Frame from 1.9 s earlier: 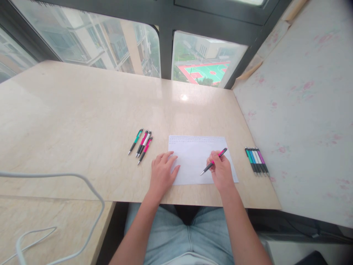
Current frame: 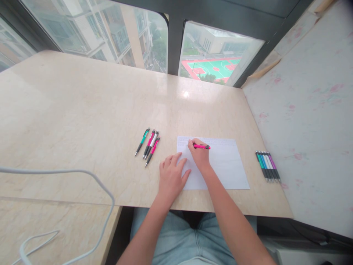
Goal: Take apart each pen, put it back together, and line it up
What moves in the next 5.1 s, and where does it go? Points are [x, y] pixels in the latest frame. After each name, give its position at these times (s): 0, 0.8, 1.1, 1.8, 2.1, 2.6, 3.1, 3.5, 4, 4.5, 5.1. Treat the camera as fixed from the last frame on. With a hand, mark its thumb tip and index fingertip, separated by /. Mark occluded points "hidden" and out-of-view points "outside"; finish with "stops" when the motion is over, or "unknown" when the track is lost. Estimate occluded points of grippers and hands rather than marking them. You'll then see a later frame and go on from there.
pink and black pen: [200, 146] [215, 155] [233, 169] [242, 176] [249, 172] [259, 162] [261, 161] [260, 160] [260, 160] [266, 165] [266, 165]
left hand: [188, 170]/[187, 162] [188, 170]/[187, 161] [186, 168]/[186, 160] [186, 167]/[185, 159] [186, 166]/[185, 159] [186, 166]/[184, 159] [185, 166]/[185, 159] [185, 165]/[185, 159] [185, 165]/[184, 159] [185, 165]/[185, 159] [158, 154]/[155, 149]
right hand: [191, 141]/[192, 150] [207, 153]/[215, 144] [232, 167]/[235, 159] [238, 173]/[244, 163] [244, 172]/[242, 173] [256, 164]/[256, 165] [258, 163]/[257, 165] [259, 162]/[258, 164] [259, 163]/[259, 166] [248, 172]/[242, 172] [236, 175]/[232, 174]

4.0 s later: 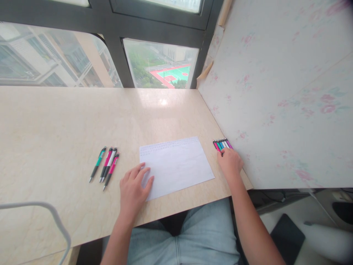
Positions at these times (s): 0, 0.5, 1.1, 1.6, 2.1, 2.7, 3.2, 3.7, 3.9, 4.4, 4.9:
pink and black pen: [112, 170] [112, 170] [115, 166] [121, 167] [160, 186] [171, 198] [170, 206] [168, 197] [170, 196] [169, 202] [164, 208]
left hand: [150, 176]/[149, 170] [150, 176]/[149, 170] [115, 175]/[114, 170] [121, 172]/[123, 165] [162, 188]/[159, 183] [175, 199]/[175, 197] [178, 206]/[182, 200] [167, 191]/[173, 207] [170, 190]/[175, 204] [174, 201]/[178, 200] [177, 202]/[180, 196]
right hand: [220, 152]/[221, 155] [209, 164]/[207, 165] [199, 170]/[198, 170] [200, 169]/[198, 170] [195, 177]/[192, 180] [188, 180]/[188, 201] [182, 186]/[188, 204] [181, 188]/[184, 206] [184, 186]/[186, 204] [186, 182]/[188, 202] [184, 183]/[187, 205]

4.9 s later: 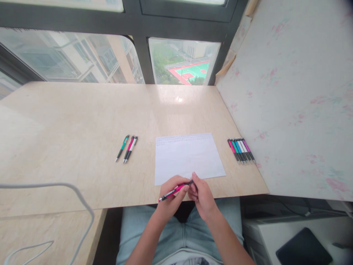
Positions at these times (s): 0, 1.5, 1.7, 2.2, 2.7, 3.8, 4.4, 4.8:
pink and black pen: [175, 191] [167, 182] [173, 198] [170, 178] [170, 175] [170, 165] stops
silver pen tip cone: hidden hidden hidden hidden [193, 172] [190, 163] [191, 163] [195, 157]
left hand: [187, 188]/[190, 183] [179, 177]/[184, 179] [186, 193]/[191, 188] [180, 173]/[186, 178] [181, 172]/[182, 172] [177, 166]/[177, 164] stops
right hand: [194, 172]/[196, 193] [194, 172]/[198, 190] [191, 171]/[197, 191] [195, 175]/[197, 190] [193, 175]/[192, 174] [190, 166]/[189, 166] [192, 164]/[192, 164] [197, 159]/[196, 158]

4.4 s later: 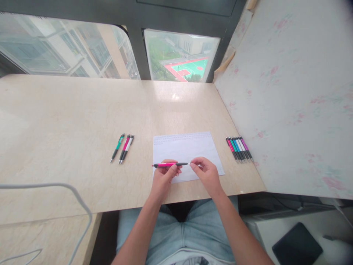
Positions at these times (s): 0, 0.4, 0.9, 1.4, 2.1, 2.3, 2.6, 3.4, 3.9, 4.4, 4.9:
silver pen tip cone: [191, 163] [195, 157] [192, 146] [193, 146] [177, 144] [177, 146] [177, 146] [177, 146] hidden hidden hidden
black rubber pen grip: hidden hidden hidden hidden [181, 162] [180, 162] [180, 162] [187, 146] [178, 147] stops
right hand: [192, 164]/[192, 164] [196, 158]/[195, 158] [195, 148]/[192, 148] [195, 149]/[193, 148] [179, 146]/[177, 146] [182, 147]/[180, 147] [188, 152]/[185, 158] [191, 149]/[189, 147] [188, 153]/[185, 150] [181, 161]/[185, 170] [188, 157]/[188, 172]

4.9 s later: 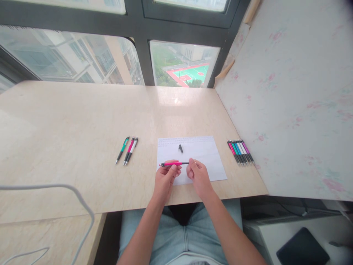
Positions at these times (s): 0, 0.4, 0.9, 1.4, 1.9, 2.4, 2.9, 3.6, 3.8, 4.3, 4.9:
pink and black pen: [174, 163] [177, 169] [177, 173] [169, 166] [168, 164] [172, 164] stops
left hand: [176, 166]/[177, 162] [181, 170]/[181, 164] [183, 173]/[185, 169] [169, 164]/[175, 165] [169, 163]/[173, 164] [176, 166]/[177, 164] [176, 165]/[177, 164] [177, 166]/[178, 164] [177, 166]/[179, 164] stops
right hand: [190, 159]/[191, 173] [187, 159]/[190, 173] [190, 159]/[192, 175] [180, 160]/[182, 172] [182, 166]/[182, 164] [188, 166]/[188, 161] [188, 166]/[188, 160] [193, 161]/[191, 169] stops

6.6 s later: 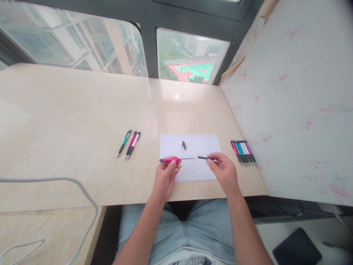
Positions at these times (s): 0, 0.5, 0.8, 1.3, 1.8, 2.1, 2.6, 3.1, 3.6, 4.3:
black pen barrel tube: [204, 158] [191, 145] [186, 147] stops
thin pen ink refill: [188, 158] [187, 159] [187, 160] [188, 160] [189, 161] [187, 158] [187, 159] [190, 160] [200, 159] [193, 150]
small metal pen spring: hidden hidden hidden hidden [194, 161] [197, 160] [191, 147] hidden hidden hidden
right hand: [208, 160]/[207, 158] [194, 147]/[193, 148] [194, 150]/[192, 150] [194, 160]/[193, 161] [193, 161]/[192, 163] [198, 161]/[197, 163] [193, 146]/[191, 148] [194, 156]/[190, 158] [207, 163]/[205, 165] [194, 156]/[190, 160]

